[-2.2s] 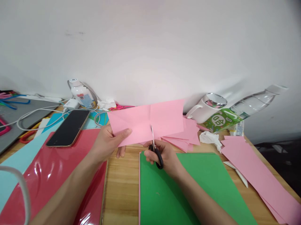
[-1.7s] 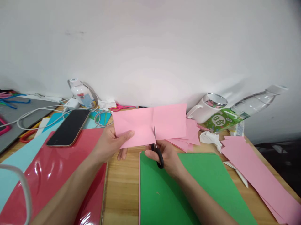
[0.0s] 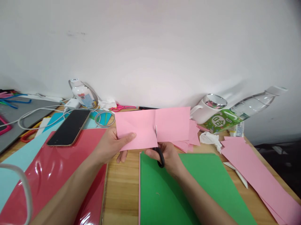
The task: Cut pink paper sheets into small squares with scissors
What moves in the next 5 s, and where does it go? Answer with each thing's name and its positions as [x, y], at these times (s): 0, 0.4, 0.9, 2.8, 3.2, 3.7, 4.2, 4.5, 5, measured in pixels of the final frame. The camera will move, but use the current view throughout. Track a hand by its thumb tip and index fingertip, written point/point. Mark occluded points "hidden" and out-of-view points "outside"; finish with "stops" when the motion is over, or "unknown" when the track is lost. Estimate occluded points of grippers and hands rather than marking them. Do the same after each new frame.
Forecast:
black-handled scissors: [159, 149] [158, 149] [159, 149] [169, 139] [159, 153] [175, 135] [180, 132] [182, 131] [171, 136]
creased pink paper sheet: [152, 128] [153, 127] [153, 128] [148, 131] [133, 154] [142, 146] [144, 129] [145, 128] [126, 113]
left hand: [137, 136]/[136, 139] [137, 136]/[136, 138] [137, 135]/[136, 135] [122, 122]/[128, 123] [99, 107]/[123, 120] [130, 138]/[135, 132] [130, 130]/[133, 121] [133, 137]/[135, 135] [126, 125]/[125, 125]
right hand: [146, 153]/[145, 147] [145, 152]/[149, 151] [145, 152]/[150, 153] [156, 140]/[157, 133] [151, 165]/[158, 160] [164, 137]/[160, 130] [167, 133]/[169, 128] [171, 130]/[173, 122] [164, 132]/[163, 126]

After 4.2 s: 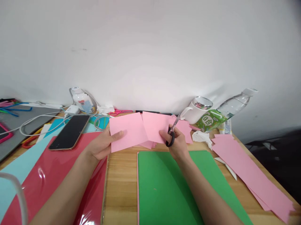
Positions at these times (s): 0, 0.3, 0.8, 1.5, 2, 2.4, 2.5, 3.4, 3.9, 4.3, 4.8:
black-handled scissors: [172, 131] [174, 131] [165, 135] [175, 132] [178, 132] [159, 138] [153, 146] stops
creased pink paper sheet: [140, 130] [141, 129] [123, 115] [144, 126] [144, 122] [129, 105] [129, 103] [146, 119] stops
left hand: [127, 131]/[130, 123] [130, 137]/[132, 135] [123, 126]/[123, 127] [131, 136]/[128, 142] [129, 132]/[128, 134] [119, 124]/[117, 123] [119, 124]/[117, 123] [130, 133]/[129, 140] stops
right hand: [160, 133]/[163, 128] [164, 129]/[166, 123] [158, 132]/[158, 127] [162, 131]/[166, 128] [167, 128]/[171, 127] [150, 142]/[150, 134] [144, 153]/[143, 141] [142, 155]/[143, 145] [142, 153]/[143, 145] [142, 151]/[144, 146] [142, 152]/[144, 148]

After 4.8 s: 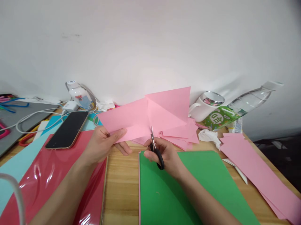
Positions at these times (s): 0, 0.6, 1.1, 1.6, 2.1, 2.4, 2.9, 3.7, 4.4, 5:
creased pink paper sheet: [146, 116] [147, 118] [147, 118] [137, 120] [139, 122] [139, 122] [138, 122] [139, 122] [143, 124] [141, 124]
left hand: [129, 133]/[129, 142] [128, 134]/[130, 141] [128, 134]/[129, 144] [129, 134]/[130, 141] [130, 135]/[130, 145] [131, 135]/[129, 145] [131, 135]/[129, 146] [131, 135]/[130, 143] [132, 139]/[132, 148] [132, 138]/[132, 145]

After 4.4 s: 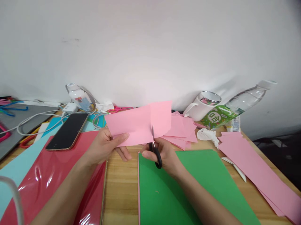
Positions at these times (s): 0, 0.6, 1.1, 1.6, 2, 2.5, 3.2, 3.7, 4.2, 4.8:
creased pink paper sheet: [141, 124] [139, 124] [138, 124] [139, 125] [140, 125] [139, 125] [137, 125] [135, 126] stops
left hand: [130, 138]/[131, 148] [131, 138]/[131, 144] [131, 137]/[130, 146] [133, 139]/[128, 149] [132, 138]/[127, 150] [132, 137]/[129, 149] [132, 137]/[129, 147] [132, 137]/[132, 144] [132, 138]/[133, 144] [133, 138]/[135, 141]

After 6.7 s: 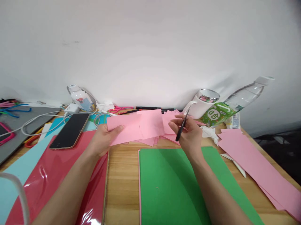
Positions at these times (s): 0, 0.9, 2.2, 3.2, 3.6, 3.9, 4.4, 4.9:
black-handled scissors: [182, 126] [150, 146] [154, 146] stops
creased pink paper sheet: [136, 126] [136, 130] stops
left hand: [127, 128]/[128, 124] [132, 130]/[131, 126] [135, 132]/[137, 128] [135, 133]/[137, 131] [134, 132]/[136, 129] [135, 133]/[136, 131] [136, 133]/[136, 132] [132, 130]/[133, 125]
right hand: [169, 125]/[175, 118] [143, 151]/[142, 154] [145, 145]/[143, 148] [146, 142]/[145, 149] [145, 144]/[145, 149] [145, 147]/[145, 148] [145, 146]/[146, 150] [141, 149]/[144, 149]

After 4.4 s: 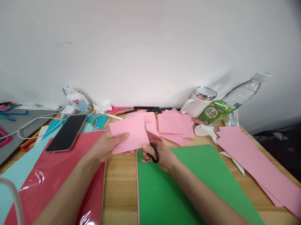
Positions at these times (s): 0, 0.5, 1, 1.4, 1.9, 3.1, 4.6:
black-handled scissors: [150, 147] [149, 146] [194, 125] [171, 128] [161, 140] [157, 138] [155, 144]
creased pink paper sheet: [133, 133] [132, 131] [153, 134] [154, 136] [150, 146] [128, 127] [134, 131]
small pink paper square: hidden hidden [173, 111] [180, 117] [176, 124] stops
left hand: [132, 134]/[133, 133] [128, 131]/[129, 126] [141, 149]/[144, 142] [141, 149]/[147, 146] [143, 144]/[138, 136] [123, 127]/[125, 130] [130, 132]/[134, 136]
right hand: [141, 147]/[144, 151] [138, 150]/[141, 149] [185, 120]/[190, 115] [171, 128]/[170, 120] [155, 140]/[153, 133] [147, 143]/[149, 135] [140, 150]/[143, 146]

